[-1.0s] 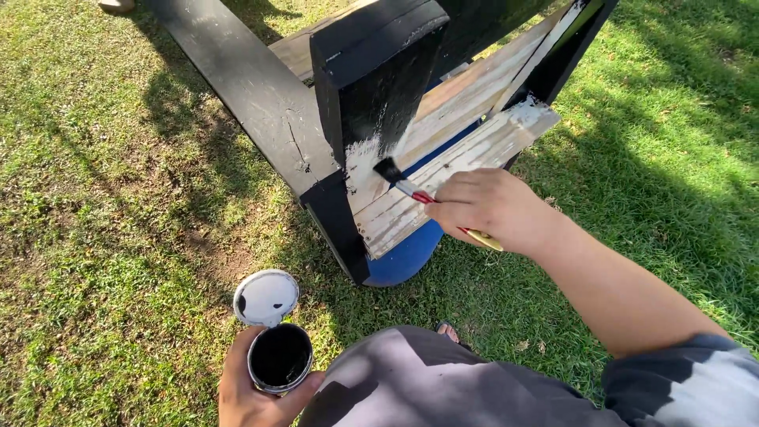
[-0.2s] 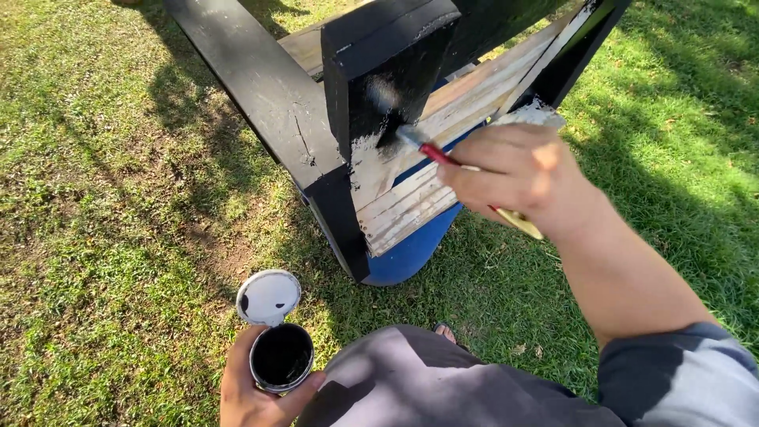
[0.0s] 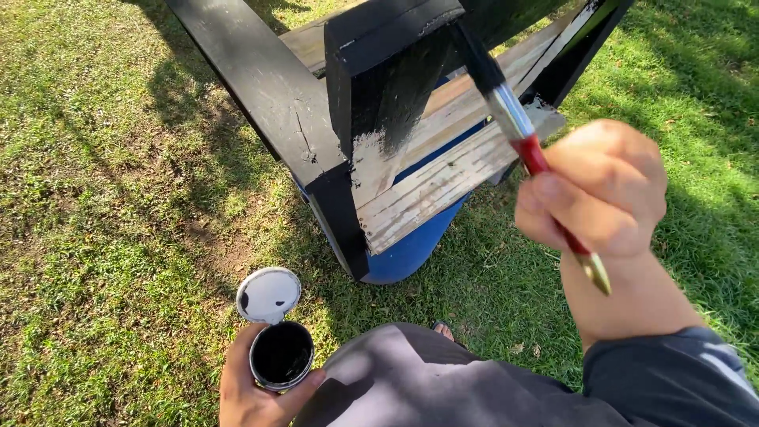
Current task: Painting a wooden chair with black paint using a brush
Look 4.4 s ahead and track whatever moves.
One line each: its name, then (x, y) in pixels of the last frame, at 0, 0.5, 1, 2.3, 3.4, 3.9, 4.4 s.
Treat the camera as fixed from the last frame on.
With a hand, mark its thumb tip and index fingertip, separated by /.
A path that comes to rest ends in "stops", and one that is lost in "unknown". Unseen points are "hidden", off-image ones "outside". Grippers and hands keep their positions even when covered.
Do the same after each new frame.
paintbrush with red and gold handle: (534, 157) (420, 190) (400, 210) (449, 171) (346, 338) (431, 245) (468, 243)
small black paint can with white hinged lid: (281, 353) (282, 352) (283, 354) (295, 357) (282, 357) (288, 329) (280, 325)
left hand: (317, 376)/(265, 324) (318, 378)/(265, 326) (318, 379)/(264, 328) (327, 384)/(278, 329) (286, 334)/(262, 319) (322, 338)/(266, 300) (318, 340)/(267, 302)
right hand: (539, 189)/(545, 183) (422, 202)/(433, 221) (398, 217)/(412, 228) (455, 186)/(455, 190) (324, 352)/(329, 333) (441, 229)/(444, 237) (483, 234)/(477, 239)

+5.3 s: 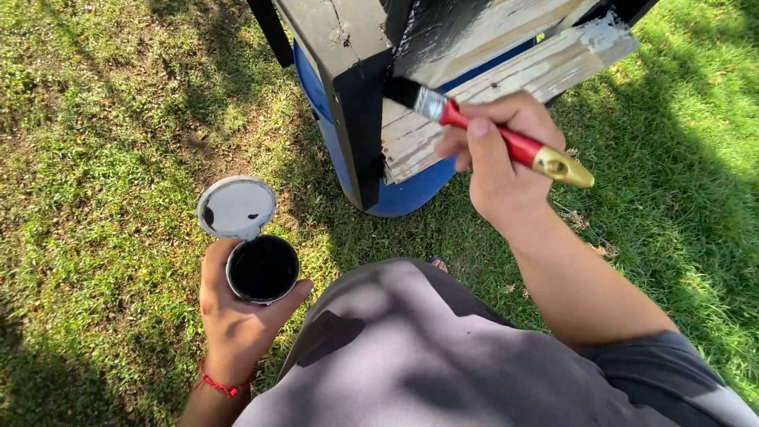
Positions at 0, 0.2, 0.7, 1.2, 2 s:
paintbrush with red and gold handle: (474, 127) (535, 81) (530, 78) (449, 163) (533, 99)
right hand: (478, 115)/(467, 117) (561, 90)/(557, 76) (543, 102)/(543, 80) (452, 172)/(440, 164) (518, 120)/(520, 103)

